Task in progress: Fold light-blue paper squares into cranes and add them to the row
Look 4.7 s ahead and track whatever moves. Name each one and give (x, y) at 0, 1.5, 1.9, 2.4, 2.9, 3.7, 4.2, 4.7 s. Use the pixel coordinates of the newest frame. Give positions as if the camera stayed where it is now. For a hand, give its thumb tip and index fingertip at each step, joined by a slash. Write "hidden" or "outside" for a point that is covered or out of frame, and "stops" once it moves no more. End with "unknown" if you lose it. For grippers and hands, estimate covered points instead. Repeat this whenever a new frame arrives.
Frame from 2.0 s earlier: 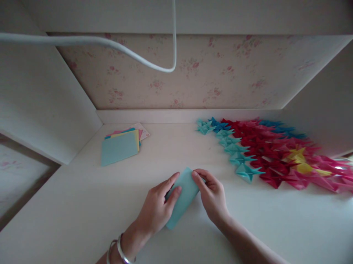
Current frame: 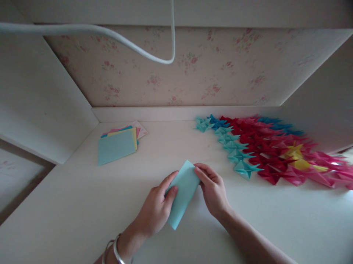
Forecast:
light-blue paper square: (183, 193) (181, 203) (179, 198) (178, 197) (179, 199) (179, 197) (177, 196) (175, 192)
left hand: (177, 186)/(179, 172) (176, 189)/(178, 172) (171, 186)/(172, 168) (171, 186)/(172, 169) (173, 183)/(172, 166) (171, 183)/(171, 167) (169, 181)/(169, 165) (166, 180)/(165, 164)
right hand: (195, 168)/(193, 168) (189, 174)/(188, 170) (192, 171)/(189, 170) (192, 170)/(187, 176) (195, 169)/(193, 184) (189, 172)/(189, 188) (183, 177)/(185, 192) (178, 184)/(180, 200)

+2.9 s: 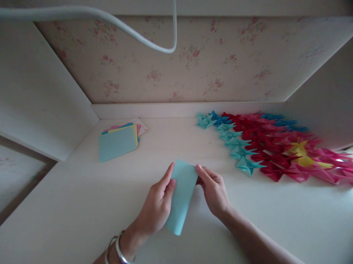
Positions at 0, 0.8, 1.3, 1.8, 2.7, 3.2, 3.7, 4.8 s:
light-blue paper square: (181, 196) (181, 194) (179, 192) (177, 189) (178, 187) (183, 178) (181, 176) (178, 171)
left hand: (175, 180)/(174, 163) (173, 180)/(173, 164) (171, 178)/(170, 162) (168, 176)/(167, 160) (169, 178)/(167, 160) (172, 179)/(174, 164) (168, 178)/(169, 163) (164, 174)/(165, 163)
right hand: (197, 166)/(195, 180) (191, 169)/(191, 185) (186, 174)/(187, 188) (181, 180)/(183, 196) (184, 176)/(185, 192) (191, 169)/(192, 183) (183, 178)/(187, 193) (172, 204)/(174, 213)

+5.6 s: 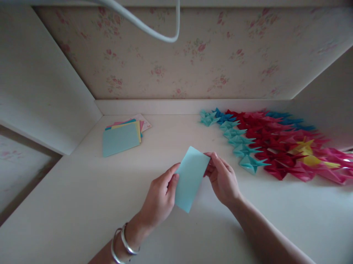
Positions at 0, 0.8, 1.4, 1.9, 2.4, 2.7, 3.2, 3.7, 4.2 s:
light-blue paper square: (191, 177) (181, 171) (189, 165) (185, 186) (185, 188) (185, 189) (185, 194) (180, 188) (180, 187)
left hand: (178, 176)/(181, 165) (169, 170)/(168, 159) (172, 176)/(180, 170) (179, 176)/(180, 165) (180, 176)/(184, 166) (180, 177)/(185, 168) (181, 177)/(187, 174) (175, 173)/(178, 172) (175, 175)/(179, 174)
right hand: (211, 154)/(202, 160) (193, 173)/(192, 178) (196, 173)/(191, 180) (189, 177)/(189, 186) (188, 176)/(183, 176) (189, 176)/(183, 174) (187, 179)/(180, 178) (188, 175)/(185, 176) (188, 178)/(189, 179)

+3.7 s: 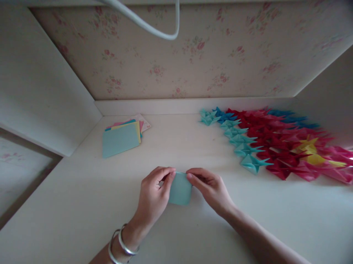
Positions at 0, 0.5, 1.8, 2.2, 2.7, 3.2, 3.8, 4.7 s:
light-blue paper square: (180, 188) (180, 188) (181, 184) (179, 188) (179, 189) (177, 188) (179, 182) (177, 180)
left hand: (174, 174)/(178, 173) (174, 176)/(179, 175) (175, 176)/(175, 162) (173, 172)/(176, 166) (173, 173)/(176, 172) (170, 172)/(173, 171) (172, 171)/(174, 175) (167, 169)/(169, 172)
right hand: (188, 176)/(185, 177) (187, 178)/(189, 179) (190, 172)/(190, 178) (187, 175)/(188, 182) (187, 176)/(187, 182) (187, 178)/(189, 178) (189, 173)/(188, 169) (179, 189)/(181, 190)

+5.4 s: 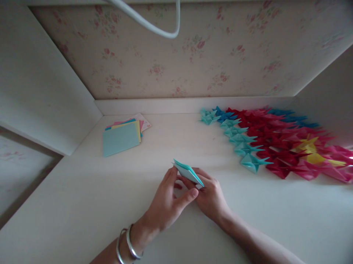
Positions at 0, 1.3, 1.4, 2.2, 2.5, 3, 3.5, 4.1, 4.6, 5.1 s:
light-blue paper square: (188, 173) (188, 175) (189, 172) (178, 164) (177, 165) (179, 168) (177, 162) (185, 164) (185, 163) (183, 163)
left hand: (197, 190)/(190, 172) (196, 192)/(194, 166) (193, 188)/(191, 165) (176, 169)/(177, 170) (176, 169)/(177, 171) (179, 172)/(181, 176) (177, 171)/(180, 174) (181, 175)/(175, 164) (182, 177)/(183, 173) (182, 178)/(183, 176)
right hand: (186, 180)/(179, 176) (197, 184)/(190, 164) (196, 182)/(193, 162) (185, 187)/(183, 185) (186, 186)/(186, 186) (183, 190)/(178, 183) (191, 175)/(190, 180) (194, 167)/(191, 169) (196, 170)/(195, 172) (195, 169)/(192, 170)

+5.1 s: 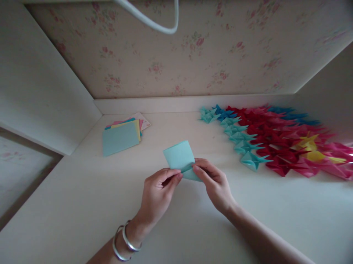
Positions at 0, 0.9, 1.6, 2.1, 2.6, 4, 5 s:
light-blue paper square: (183, 161) (178, 160) (181, 160) (180, 161) (180, 161) (182, 169) (178, 163)
left hand: (182, 176)/(183, 174) (173, 168)/(175, 167) (181, 176)/(184, 173) (179, 174)/(174, 162) (179, 171)/(179, 173) (181, 176)/(184, 180) (182, 171)/(186, 180)
right hand: (195, 168)/(192, 169) (187, 179)/(187, 175) (196, 164)/(194, 165) (195, 166)/(198, 166) (194, 166)/(199, 163) (184, 176)/(188, 165) (192, 166)/(191, 160)

